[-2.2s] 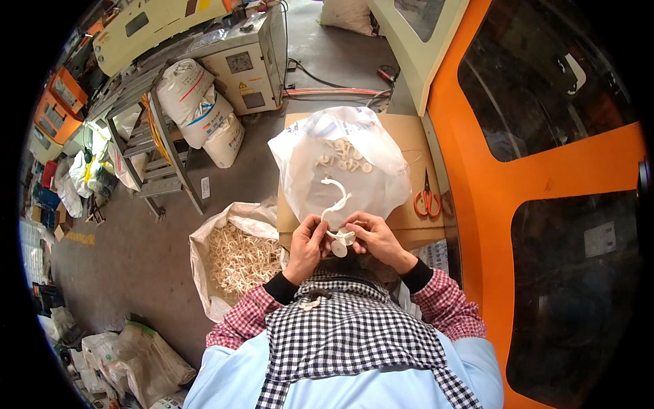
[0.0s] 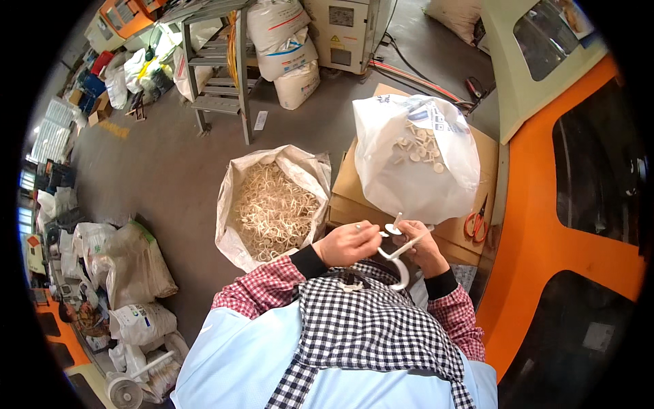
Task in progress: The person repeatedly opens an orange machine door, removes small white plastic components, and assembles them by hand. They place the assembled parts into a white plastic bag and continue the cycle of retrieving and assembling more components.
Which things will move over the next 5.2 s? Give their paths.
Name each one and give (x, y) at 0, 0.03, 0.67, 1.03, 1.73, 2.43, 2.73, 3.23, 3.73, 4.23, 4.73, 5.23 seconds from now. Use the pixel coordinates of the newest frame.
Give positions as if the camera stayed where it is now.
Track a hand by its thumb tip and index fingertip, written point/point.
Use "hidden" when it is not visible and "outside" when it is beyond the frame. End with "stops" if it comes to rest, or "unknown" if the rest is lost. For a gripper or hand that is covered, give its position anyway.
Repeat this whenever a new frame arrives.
orange sliding machine door with window: (562, 332) (562, 332) (562, 332) (562, 332) (562, 332) (562, 332) (562, 332) (562, 332) (562, 332) (562, 332) (597, 345) (570, 298)
white curved plastic runner: (394, 256) (383, 248) hidden hidden hidden hidden hidden hidden hidden hidden hidden hidden
white plastic disc with stem: (393, 227) (395, 224) (405, 213) (416, 227) (423, 227) (421, 220) (421, 225) (377, 224) hidden hidden hidden hidden
left hand: (369, 237)/(376, 230) (363, 234)/(368, 228) (380, 226)/(386, 197) (404, 239)/(419, 216) (414, 223)/(422, 224) (410, 225)/(422, 217) (411, 229)/(421, 220) (373, 223)/(375, 220) (276, 198)/(276, 199) (454, 294)/(456, 289) (482, 397)/(495, 399) (508, 369)/(538, 356)
right hand: (402, 219)/(397, 228) (400, 218)/(395, 228) (414, 221)/(416, 223) (422, 234)/(425, 234) (434, 228)/(427, 233) (421, 223)/(412, 220) (422, 229)/(413, 225) (471, 228)/(471, 230) (488, 271)/(495, 266) outside outside (430, 322)/(433, 319)

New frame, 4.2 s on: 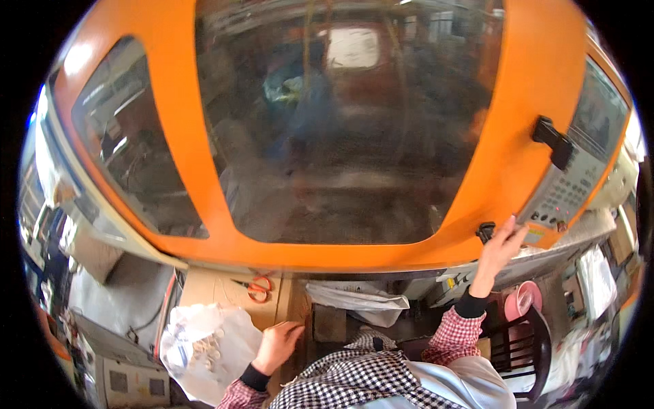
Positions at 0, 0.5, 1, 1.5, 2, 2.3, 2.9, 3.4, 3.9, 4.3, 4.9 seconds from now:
orange sliding machine door with window: (358, 133) (274, 149) (265, 212) (227, 214) stops
white plastic runner with molded discs: hidden hidden hidden hidden hidden hidden (274, 357) (265, 385) (281, 383) stops
left hand: (302, 331)/(300, 326) (392, 264)/(393, 242) (348, 262)/(326, 229) (339, 387)/(338, 386) (353, 391)/(348, 388) (343, 380)/(342, 379) (270, 362)/(251, 355) (249, 382)/(236, 372) (289, 387)/(266, 375) (288, 380)/(268, 370) (280, 377)/(269, 367)
right hand: (512, 220)/(513, 220) (456, 252)/(456, 237) (357, 307)/(354, 303) (364, 287)/(367, 285) (361, 286)/(363, 284) (361, 280)/(362, 277) (297, 336)/(293, 338) (296, 360)/(285, 364) (283, 381)/(262, 367) (277, 368)/(267, 367) (271, 363)/(265, 365)

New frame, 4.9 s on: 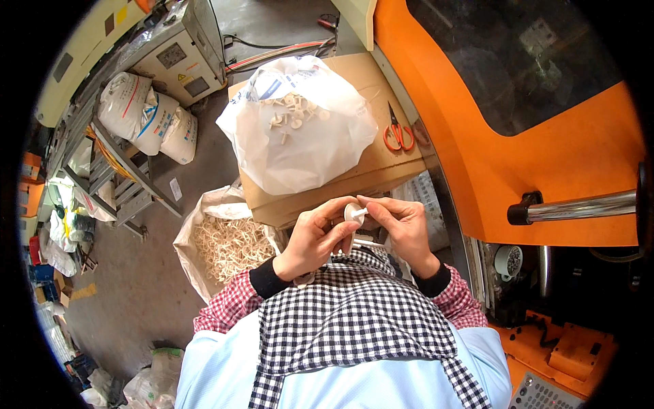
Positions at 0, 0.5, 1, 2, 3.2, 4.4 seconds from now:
white plastic runner with molded discs: (353, 230) (347, 228) (346, 227) (336, 232) (312, 226) (292, 252)
left hand: (354, 225)/(358, 204) (356, 226)/(352, 198) (348, 220)/(352, 199) (344, 233)/(341, 212) (305, 220)/(315, 204) (294, 253)/(283, 229)
right hand: (370, 207)/(360, 199) (368, 205)/(357, 194) (366, 207)/(358, 196) (350, 241)/(356, 217) (332, 224)/(320, 219) (302, 248)/(303, 234)

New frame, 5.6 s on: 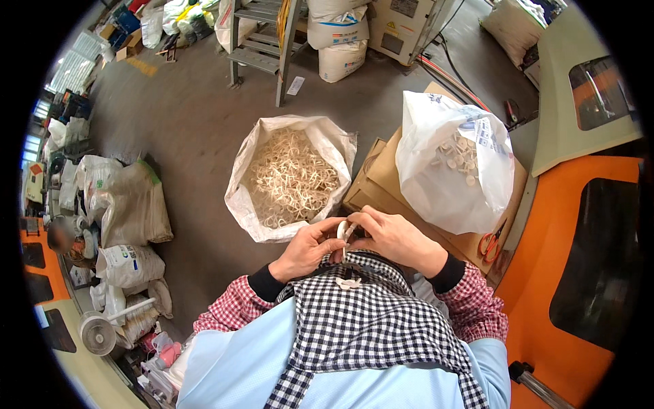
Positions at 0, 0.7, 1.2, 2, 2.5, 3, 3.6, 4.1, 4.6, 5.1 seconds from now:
white plastic runner with molded discs: (344, 240) (314, 220) (359, 210) (460, 248) (434, 234) (440, 261) (393, 258) (297, 212) (339, 199) (405, 210)
white plastic disc with stem: hidden hidden hidden hidden hidden hidden hidden hidden (367, 210) (421, 233)
left hand: (343, 243)/(350, 222) (306, 223)/(314, 215) (361, 215)/(370, 201) (453, 230)/(455, 226) (442, 206)/(443, 210) (441, 248)/(443, 253) (391, 240)/(393, 237) (277, 211)/(280, 211) (306, 200)/(311, 199) (374, 199)/(379, 199)
right hand: (355, 245)/(358, 221) (355, 170)/(359, 188) (385, 213)/(372, 209) (484, 249)/(484, 247) (485, 238)/(488, 234) (457, 260)/(461, 247) (419, 236)/(412, 230) (338, 176)/(347, 186) (369, 226)/(374, 200) (420, 243)/(430, 223)

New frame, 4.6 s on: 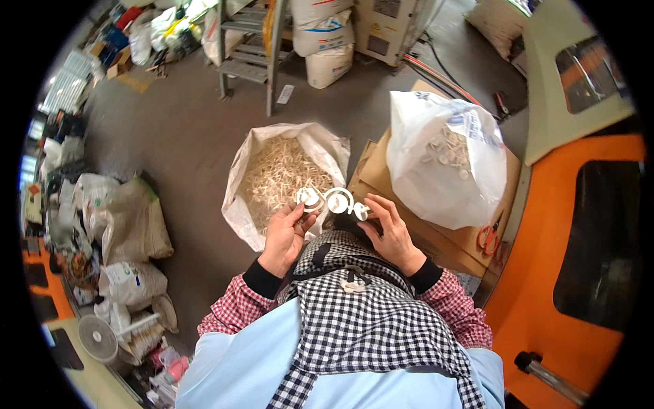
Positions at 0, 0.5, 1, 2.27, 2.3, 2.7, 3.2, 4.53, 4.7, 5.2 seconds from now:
white plastic runner with molded discs: (332, 201) (399, 209) (413, 203) (433, 206) (432, 205) (430, 210) (428, 185) (417, 204) (412, 245) (321, 212)
white plastic disc with stem: (361, 211) (417, 231) (444, 219) (425, 241) (424, 239) (425, 237) hidden hidden hidden hidden
left hand: (300, 204)/(305, 203) (367, 200)/(372, 200) (395, 195)/(399, 193) (418, 211)/(417, 214) (418, 211)/(417, 213) (417, 214)/(420, 220) (410, 195)/(412, 195) (413, 217)/(410, 231) (409, 228)/(408, 224) (315, 224)/(313, 225)
right hand: (364, 226)/(367, 201) (416, 240)/(425, 220) (447, 217)/(434, 223) (429, 237)/(428, 232) (428, 235)/(426, 232) (428, 240)/(431, 232) (456, 182)/(453, 186) (420, 240)/(421, 232) (428, 225)/(419, 239) (438, 186)/(430, 187)

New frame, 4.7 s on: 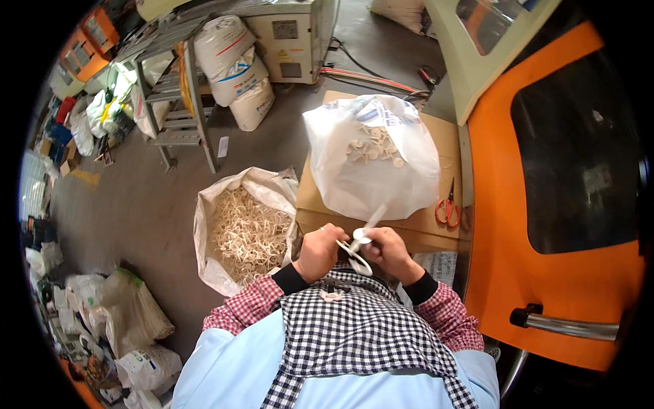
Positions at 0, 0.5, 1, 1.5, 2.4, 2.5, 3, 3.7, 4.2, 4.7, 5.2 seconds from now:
orange sliding machine door with window: (562, 189) (562, 189) (562, 189) (562, 189) (613, 140) (615, 124) (611, 104) (590, 206) stops
white plastic runner with molded discs: (355, 254) (278, 250) hidden hidden hidden hidden hidden hidden hidden hidden hidden
left hand: (345, 239)/(342, 236) (277, 262)/(276, 264) (274, 209)/(272, 202) (358, 164)/(355, 160) (514, 291)/(531, 278) (516, 289)/(532, 272) (530, 260)/(535, 249) (493, 337)/(484, 345) (502, 333)/(491, 347) (491, 338)/(491, 343) (487, 333)/(487, 337)
right hand: (367, 229)/(364, 244) (371, 186)/(364, 190) (380, 228)/(371, 232) (413, 284)/(404, 283) (477, 347)/(480, 345) (478, 345)/(482, 343) (481, 348)/(483, 346) (490, 354)/(496, 352) (491, 364)/(496, 360) (478, 351)/(482, 349) (484, 354)/(485, 353)

